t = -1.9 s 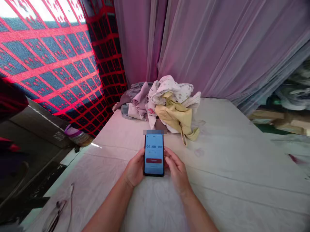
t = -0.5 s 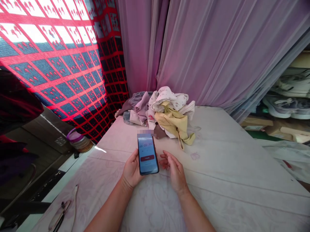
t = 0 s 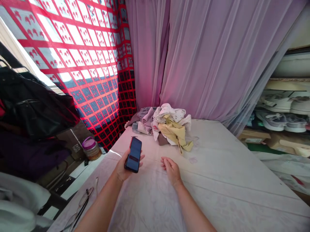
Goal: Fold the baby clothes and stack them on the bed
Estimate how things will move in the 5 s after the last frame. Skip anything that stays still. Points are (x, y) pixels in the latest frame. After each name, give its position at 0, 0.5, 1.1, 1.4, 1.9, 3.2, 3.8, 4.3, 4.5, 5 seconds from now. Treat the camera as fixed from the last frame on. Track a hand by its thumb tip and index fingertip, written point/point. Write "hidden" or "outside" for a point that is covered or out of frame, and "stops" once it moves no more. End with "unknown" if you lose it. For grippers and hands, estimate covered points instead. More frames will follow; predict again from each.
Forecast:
smartphone with red case: (134, 155) (118, 161) (116, 163) (113, 167) (115, 163) stops
yellow baby garment: (174, 133) (174, 133) (174, 133) (172, 130) (197, 130) (208, 161) (199, 162) (201, 162) (201, 161) (207, 149)
white floral baby garment: (165, 113) (165, 113) (165, 113) (165, 113) (165, 113) (165, 113) (171, 121) (166, 121) (166, 118) (166, 118)
left hand: (131, 148)/(138, 147) (123, 164)/(120, 154) (122, 164)/(119, 158) (129, 168)/(131, 158) (151, 172)/(154, 165) (156, 146)/(159, 139) (167, 134)/(170, 129) (157, 135)/(163, 130) (172, 149)/(174, 142) (167, 130)/(168, 130)
right hand: (164, 158)/(161, 158) (170, 164)/(166, 166) (186, 147)/(184, 142) (179, 136)/(182, 128) (211, 133)/(206, 132) (249, 160)/(243, 153) (215, 163)/(212, 158) (218, 160)/(216, 154) (228, 156)/(225, 151) (245, 136)/(243, 133)

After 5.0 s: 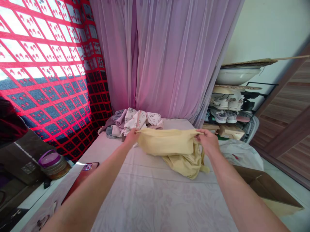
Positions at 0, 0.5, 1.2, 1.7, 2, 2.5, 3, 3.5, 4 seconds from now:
yellow baby garment: (173, 147) (167, 145) (166, 178) (169, 174) (164, 160) (151, 157) (151, 155) (153, 159) (152, 161)
left hand: (140, 134)/(141, 133) (129, 142)/(129, 133) (144, 142)/(148, 139) (149, 138)/(148, 137) (136, 122)/(135, 121) (128, 131)/(125, 124) (143, 203)/(147, 183) (121, 186)/(124, 193) (115, 190)/(117, 193)

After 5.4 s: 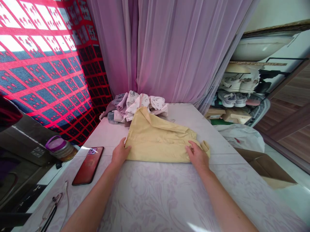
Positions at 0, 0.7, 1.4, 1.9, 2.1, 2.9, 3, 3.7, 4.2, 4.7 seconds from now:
yellow baby garment: (160, 139) (161, 140) (161, 140) (162, 140) (166, 143) (165, 144) (165, 144) (163, 143) (164, 144) (166, 143)
left hand: (129, 146)/(125, 138) (147, 150)/(143, 142) (142, 150)/(137, 141) (142, 150)/(137, 142) (137, 149)/(135, 143) (129, 143)/(132, 142) (129, 144)/(132, 141) (131, 143)/(134, 138) (136, 145)/(137, 140) (134, 142)/(133, 142)
right hand: (187, 147)/(188, 142) (164, 160)/(161, 150) (179, 160)/(176, 150) (189, 159)/(184, 158) (196, 160)/(190, 160) (200, 142)/(203, 143) (201, 142)/(203, 144) (197, 142)/(197, 137) (189, 149)/(188, 146) (194, 151)/(194, 150)

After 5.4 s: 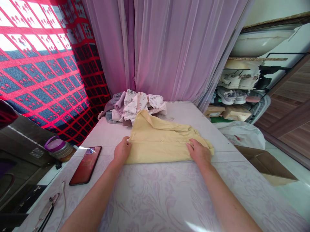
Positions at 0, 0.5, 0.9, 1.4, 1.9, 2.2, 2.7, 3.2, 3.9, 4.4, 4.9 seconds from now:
left hand: (130, 144)/(129, 139) (130, 141)/(130, 136) (149, 151)/(148, 143) (148, 153)/(143, 142) (146, 153)/(140, 143) stops
right hand: (189, 144)/(190, 140) (188, 144)/(189, 142) (163, 154)/(160, 145) (182, 154)/(180, 145) (183, 154)/(183, 145) (184, 154)/(183, 146) (185, 154)/(183, 146) stops

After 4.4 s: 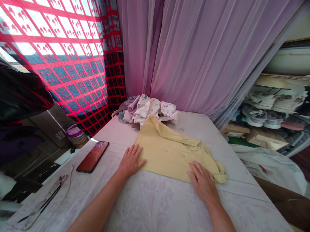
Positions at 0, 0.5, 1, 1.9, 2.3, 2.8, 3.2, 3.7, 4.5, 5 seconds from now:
yellow baby garment: (172, 153) (172, 153) (172, 153) (172, 153) (172, 153) (168, 152) (166, 153) (166, 154) (168, 157) (166, 157)
left hand: (145, 160)/(142, 148) (146, 160)/(142, 148) (146, 161)/(143, 149) (146, 159)/(142, 148) (144, 158)/(142, 148) (150, 132)/(152, 121) (152, 121)/(155, 116) (144, 132)/(143, 135) (147, 130)/(152, 122) (147, 118)/(151, 112)
right hand: (191, 172)/(189, 164) (192, 173)/(190, 164) (192, 174)/(192, 166) (192, 172)/(190, 164) (193, 168)/(191, 162) (197, 146)/(194, 141) (197, 143)/(195, 142) (204, 151)/(198, 148) (186, 157)/(182, 153) (186, 158)/(182, 154)

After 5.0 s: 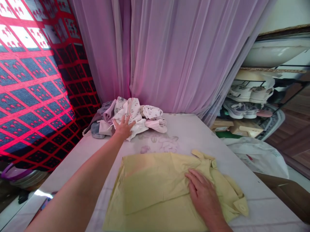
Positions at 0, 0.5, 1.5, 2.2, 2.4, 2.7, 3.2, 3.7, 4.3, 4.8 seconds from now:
yellow baby garment: (167, 190) (167, 190) (166, 189) (167, 184) (165, 185) (165, 185) (165, 185) (166, 185) (166, 185) (168, 182)
left hand: (131, 132)/(135, 123) (132, 148)/(133, 142) (126, 161)/(130, 155) (127, 158)/(130, 147) (127, 162)/(130, 150) (128, 162)/(130, 149) (126, 160)/(130, 148) (144, 162)/(140, 151) stops
right hand: (191, 181)/(185, 175) (191, 180)/(185, 174) (201, 172)/(194, 167) (200, 164)/(201, 154) (200, 171)/(201, 159) (202, 174)/(201, 159) (205, 170)/(204, 159) (173, 164)/(173, 154) (187, 162)/(185, 154) (214, 147)/(214, 146)

